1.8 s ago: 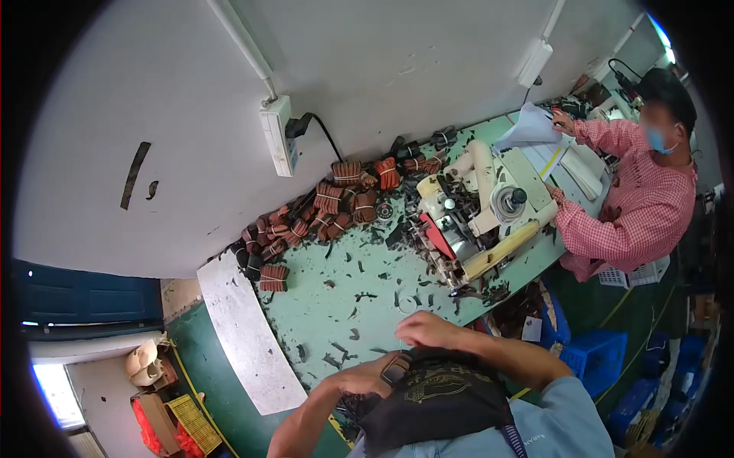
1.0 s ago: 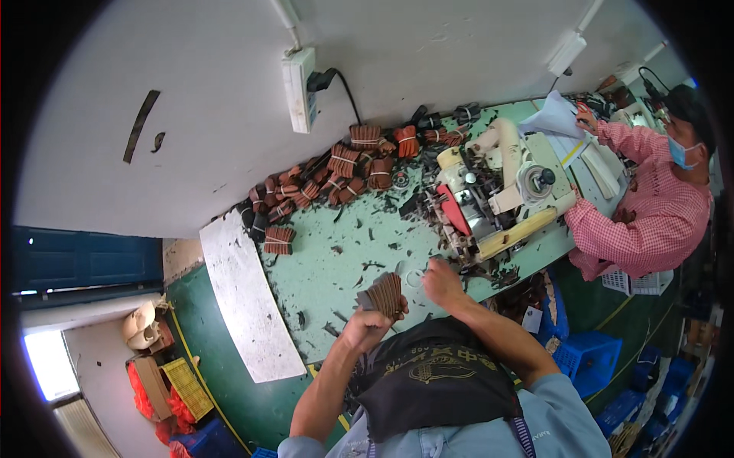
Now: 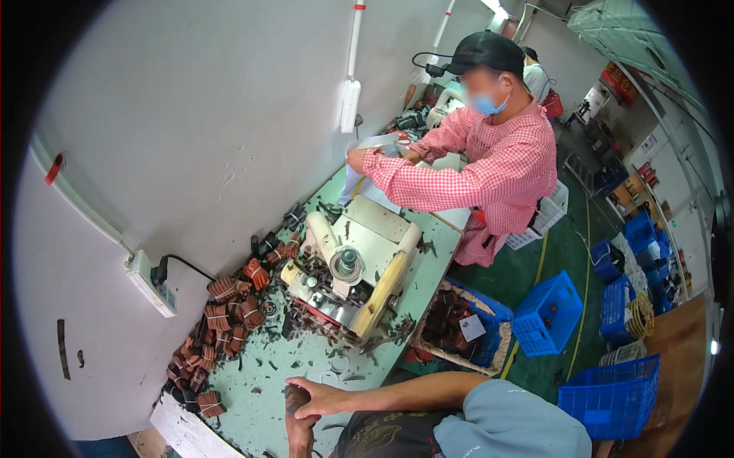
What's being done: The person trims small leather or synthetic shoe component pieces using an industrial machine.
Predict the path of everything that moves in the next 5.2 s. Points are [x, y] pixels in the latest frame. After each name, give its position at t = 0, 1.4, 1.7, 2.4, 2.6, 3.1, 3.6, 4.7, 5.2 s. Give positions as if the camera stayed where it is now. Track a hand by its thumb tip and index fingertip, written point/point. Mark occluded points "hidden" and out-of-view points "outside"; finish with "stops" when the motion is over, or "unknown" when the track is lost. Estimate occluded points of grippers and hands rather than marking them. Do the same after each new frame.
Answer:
stack of brown leather pieces: [297, 398] [295, 412] [295, 413] [301, 413] [307, 408] [297, 418] [293, 421] [288, 430] [292, 430]
left hand: [317, 416]/[302, 389] [313, 412]/[295, 405] [312, 413]/[296, 406] [313, 411]/[299, 405] [322, 409]/[302, 409] [303, 415]/[298, 410] [300, 422]/[295, 412] [300, 425]/[293, 421] [301, 425]/[297, 418]
right hand: [298, 416]/[288, 382] [304, 407]/[307, 401] [307, 408]/[309, 405] [314, 406]/[310, 398] [319, 402]/[316, 394] [319, 392]/[313, 385] [299, 412]/[292, 403] [293, 421]/[296, 418] [313, 397]/[312, 393]

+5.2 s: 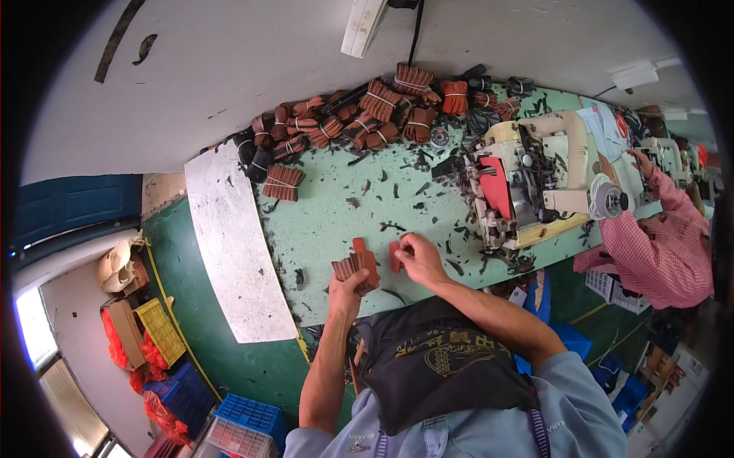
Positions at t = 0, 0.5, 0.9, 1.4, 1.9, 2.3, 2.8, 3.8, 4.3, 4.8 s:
stack of brown leather pieces: [350, 268] [338, 273] [341, 278] [354, 272] [350, 273] [338, 279] [353, 276] [341, 282] [356, 278] [354, 274]
left hand: [367, 270]/[364, 258] [356, 271]/[349, 264] [359, 280]/[352, 267] [369, 275]/[367, 264] [367, 275]/[367, 263] [353, 279]/[346, 270] [369, 277]/[369, 269] [357, 282]/[353, 276] [373, 281]/[371, 276] [367, 273]/[371, 268]
right hand: [398, 250]/[401, 246] [368, 260]/[371, 255] [352, 275]/[359, 266] [379, 267]/[378, 262] [375, 267]/[373, 256] [370, 244]/[380, 236] [371, 268]/[372, 267] [353, 279]/[359, 267] [370, 275]/[371, 271] [407, 249]/[405, 234]

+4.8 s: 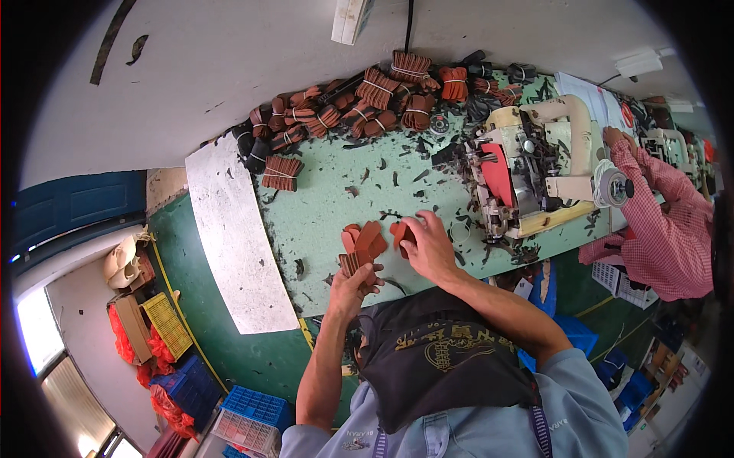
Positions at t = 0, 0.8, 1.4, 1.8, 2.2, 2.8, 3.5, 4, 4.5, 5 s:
stack of brown leather pieces: [354, 264] [332, 270] [360, 268] [361, 264] [356, 263] [349, 259] [375, 258] [380, 260] [375, 258] [347, 267]
left hand: [367, 264]/[372, 259] [349, 265]/[345, 264] [371, 268]/[380, 266] [370, 263]/[376, 257] [367, 262]/[375, 262] [361, 267]/[349, 244] [383, 268]/[379, 257] [384, 266]/[386, 261] [376, 265]/[381, 260] [352, 267]/[355, 263]
right hand: [408, 238]/[406, 224] [365, 239]/[373, 226] [370, 262]/[372, 258] [398, 250]/[400, 245] [374, 258]/[371, 246] [348, 269]/[358, 257] [382, 258]/[386, 255] [391, 256]/[392, 254] [387, 259]/[383, 242] [370, 255]/[375, 244]

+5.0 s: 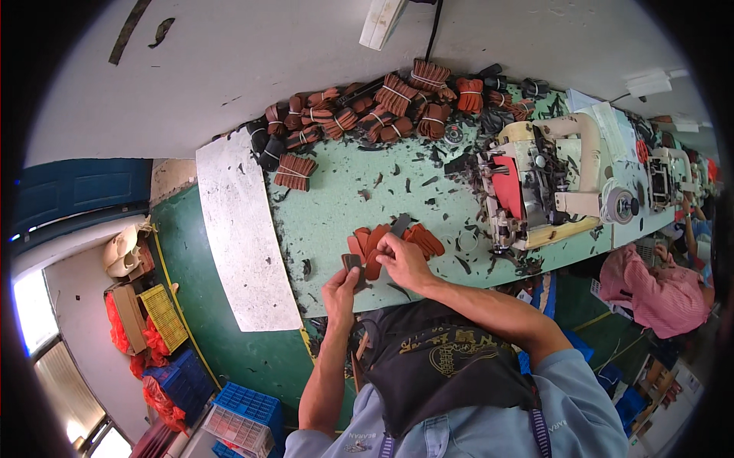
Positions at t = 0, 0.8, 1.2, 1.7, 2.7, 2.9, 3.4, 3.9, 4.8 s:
stack of brown leather pieces: [353, 269] [376, 270] [390, 269] [451, 298] [492, 286] [496, 281] [494, 287] [501, 295] [533, 288]
left hand: [358, 269]/[362, 265] [376, 278]/[377, 274] [384, 269]/[385, 264] [417, 254]/[400, 253] [411, 252]/[390, 240] [414, 255]/[395, 240] [417, 257]/[405, 246] [500, 301]/[495, 281] [448, 258]/[438, 251]
right hand: [378, 258]/[384, 247] [383, 269]/[380, 261] [409, 265]/[406, 259] [460, 299]/[454, 287] [502, 283]/[494, 276] [505, 281]/[497, 273] [504, 284]/[498, 278] [520, 295]/[515, 288] [542, 289]/[535, 278]

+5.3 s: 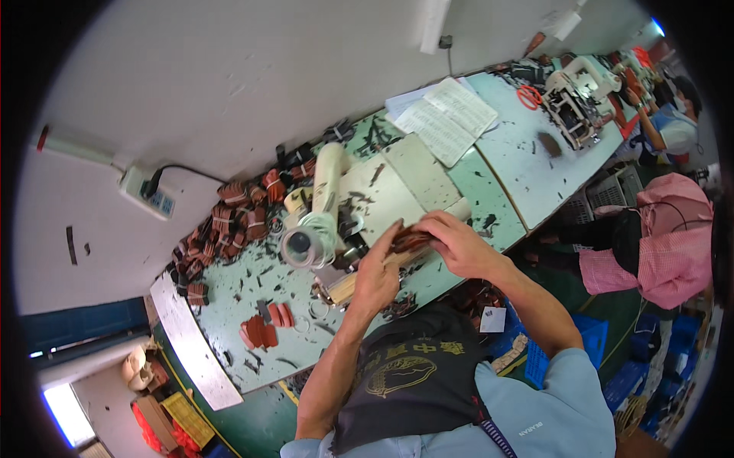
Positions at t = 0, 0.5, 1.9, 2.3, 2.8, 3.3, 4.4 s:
stack of brown leather pieces: [409, 242] [406, 215] [333, 300] [335, 298] [336, 300] [334, 296] [346, 286]
left hand: [397, 259]/[398, 225] [402, 232]/[394, 199] [328, 286]/[333, 287] [330, 286]/[338, 286] [335, 277]/[336, 281] [333, 282]/[332, 278] [337, 282]/[338, 276]
right hand: [435, 244]/[417, 228] [416, 225]/[404, 191] [372, 265]/[370, 252] [382, 269]/[370, 264] [380, 273]/[373, 269] [378, 269]/[372, 265] [374, 267]/[365, 259]

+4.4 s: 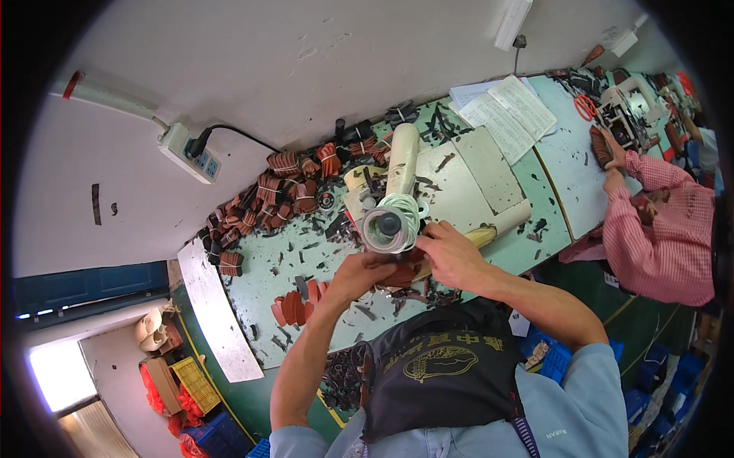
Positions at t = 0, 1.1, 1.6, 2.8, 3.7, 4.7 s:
stack of brown leather pieces: [398, 273] [385, 277] [384, 276] [405, 268] [420, 258] [426, 298]
left hand: [389, 267]/[389, 261] [383, 268]/[378, 259] [384, 264]/[378, 259] [378, 268]/[374, 266] [382, 267]/[380, 253] [357, 303]/[346, 290]
right hand: [431, 257]/[422, 248] [443, 259]/[428, 246] [446, 263]/[430, 253] [445, 265]/[430, 253] [443, 264]/[425, 247] [433, 308]/[413, 290]

